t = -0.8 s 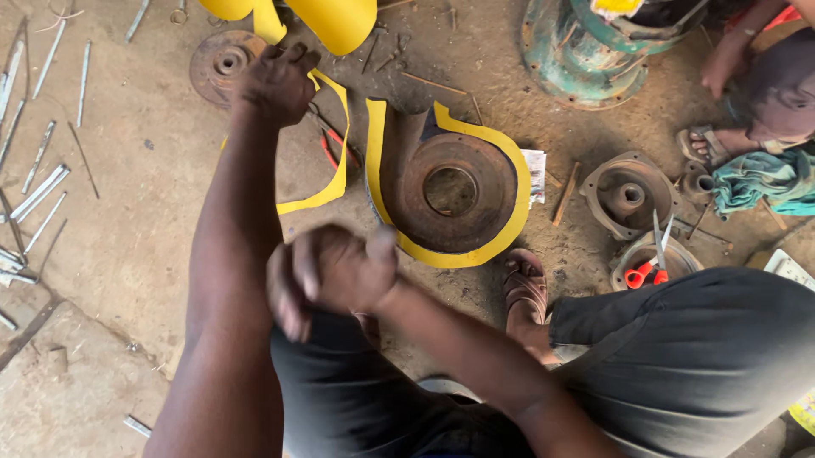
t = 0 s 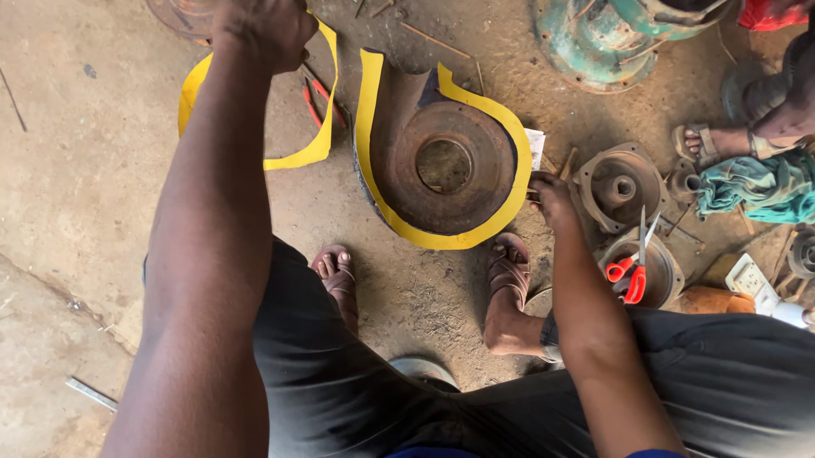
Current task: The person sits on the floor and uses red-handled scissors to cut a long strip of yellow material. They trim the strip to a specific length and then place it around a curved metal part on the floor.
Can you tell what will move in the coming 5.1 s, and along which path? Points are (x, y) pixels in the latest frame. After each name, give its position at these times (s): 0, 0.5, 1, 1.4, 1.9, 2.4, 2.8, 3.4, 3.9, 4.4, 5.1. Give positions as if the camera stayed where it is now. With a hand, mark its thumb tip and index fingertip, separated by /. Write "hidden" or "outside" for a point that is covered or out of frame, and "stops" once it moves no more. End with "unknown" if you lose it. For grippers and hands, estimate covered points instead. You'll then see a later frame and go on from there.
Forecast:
yellow curved gasket strip: (497, 225) (497, 225) (497, 225) (497, 225) (515, 212) (515, 209) (515, 207) (515, 203) (512, 204) (502, 222) (503, 217)
right hand: (519, 165)/(515, 157) (514, 172)/(508, 168) (525, 166)/(515, 167) (521, 162)/(530, 151) (512, 164)/(527, 145) (508, 168)/(527, 142) (505, 171)/(528, 143) (508, 169)/(519, 160) (507, 177)/(511, 168) (502, 179)/(506, 178) (496, 173)/(513, 171)

